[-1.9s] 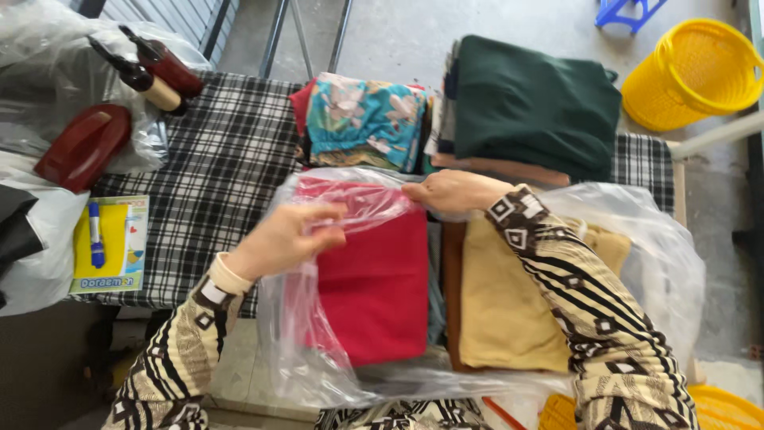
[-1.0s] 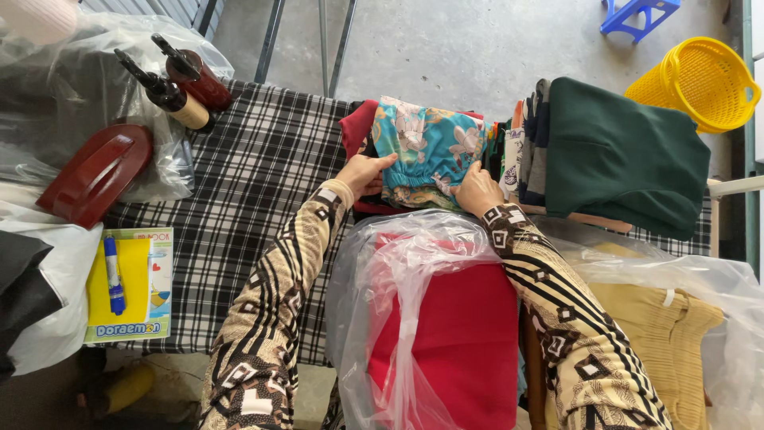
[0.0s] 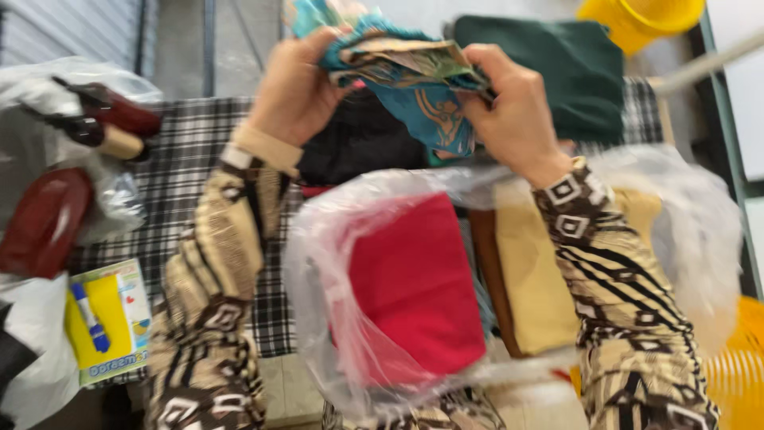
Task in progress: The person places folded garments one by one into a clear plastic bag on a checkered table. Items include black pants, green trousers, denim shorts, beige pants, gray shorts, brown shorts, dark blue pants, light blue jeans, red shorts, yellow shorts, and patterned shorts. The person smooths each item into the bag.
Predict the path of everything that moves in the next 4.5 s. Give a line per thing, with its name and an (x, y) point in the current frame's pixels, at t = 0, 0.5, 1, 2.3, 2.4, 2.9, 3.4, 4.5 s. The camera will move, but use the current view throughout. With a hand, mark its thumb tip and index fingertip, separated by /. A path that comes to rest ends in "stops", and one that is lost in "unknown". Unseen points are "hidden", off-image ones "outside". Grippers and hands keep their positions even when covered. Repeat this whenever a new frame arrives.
turquoise floral shorts: (400, 69) (743, 240) (635, 266) (617, 283) (609, 279) (614, 280) (635, 250) (635, 250)
left hand: (335, 29)/(354, 32) (662, 210)/(692, 184) (564, 207)/(587, 188) (625, 263)/(667, 223) (624, 264)/(668, 220) (625, 264)/(663, 217) (400, 262)/(383, 204) (300, 164)/(320, 176)
right hand: (468, 93)/(466, 62) outside (563, 321)/(572, 290) (606, 312)/(654, 267) (596, 312)/(643, 263) (591, 309)/(632, 265) (580, 253)/(582, 206) (389, 155)/(378, 145)

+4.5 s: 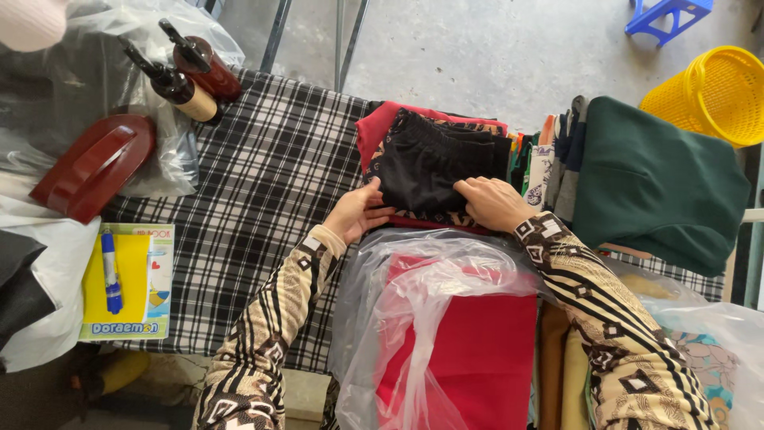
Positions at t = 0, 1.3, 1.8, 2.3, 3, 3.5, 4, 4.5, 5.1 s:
black shorts: (439, 165) (424, 174) (484, 168) (546, 411) (475, 370) (468, 363) (479, 392) (480, 383) (476, 391)
clear plastic bag: (543, 340) (543, 340) (543, 340) (543, 340) (543, 340) (562, 357) (565, 367) (609, 420) (588, 412)
left hand: (374, 178)/(384, 193) (400, 180)/(411, 183) (479, 187)/(497, 203) (506, 420)/(516, 370) outside/(427, 373) outside (407, 324)/(424, 259) (449, 355)/(488, 333) (453, 384)/(457, 306)
right hand: (468, 203)/(461, 189) (492, 161)/(488, 182) (565, 176)/(516, 173) (645, 400)/(570, 364) (512, 380)/(514, 325) (526, 385)/(523, 329) (490, 420)/(505, 367) (502, 398)/(525, 348) (469, 419)/(480, 359)

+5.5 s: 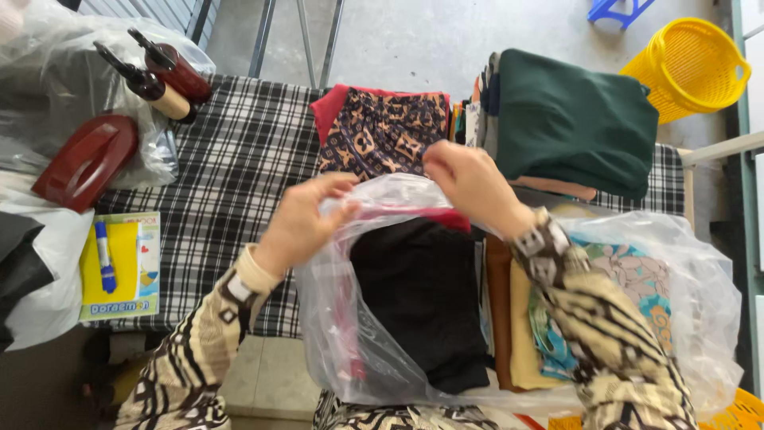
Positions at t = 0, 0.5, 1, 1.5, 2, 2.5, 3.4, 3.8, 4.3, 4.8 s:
dark monogram-patterned shorts: (384, 134) (387, 125) (393, 130) (395, 132) (400, 126) (673, 253) (652, 342) (648, 338) (669, 332) (559, 233)
clear plastic bag: (511, 305) (497, 295) (497, 295) (497, 295) (497, 295) (497, 295) (497, 295) (463, 275) (475, 282) (486, 284)
left hand: (352, 212)/(349, 185) (333, 159)/(320, 152) (346, 125)/(346, 137) (365, 127)/(366, 131) (367, 121)/(375, 108) (587, 188)/(635, 163) (646, 312)/(666, 283) (632, 351)/(664, 290) (642, 399)/(673, 340) (606, 316)/(620, 288)
right hand: (434, 169)/(434, 163) (425, 162)/(451, 144) (427, 163)/(449, 157) (428, 157)/(440, 157) (435, 137)/(446, 136) (672, 339)/(700, 305) (703, 370)/(751, 357) (714, 307)/(706, 302) outside/(692, 413) (699, 425)/(700, 369)

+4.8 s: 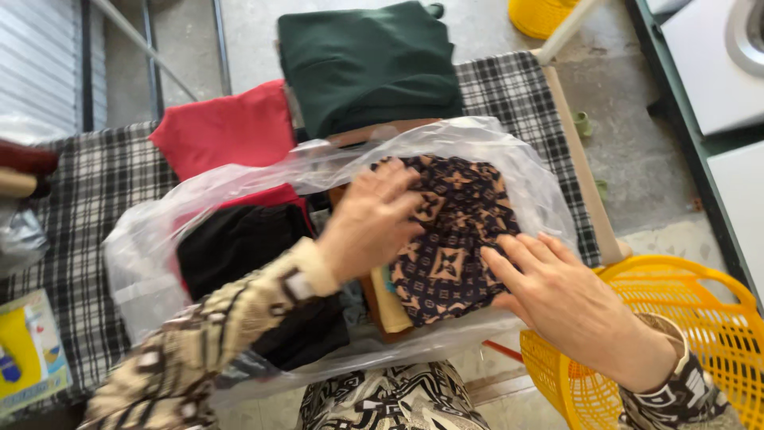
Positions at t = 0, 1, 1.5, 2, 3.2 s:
coral red shorts: (227, 131) (238, 136) (246, 139) (242, 136) (215, 100)
left hand: (414, 234)/(415, 202) (198, 202)/(201, 198) (184, 180)/(199, 178) (174, 156)/(213, 165) (130, 121)/(175, 120)
right hand: (499, 306)/(486, 251) (222, 187)/(195, 162) (215, 159)/(216, 154) (205, 169)/(216, 160) (82, 54)/(64, 26)

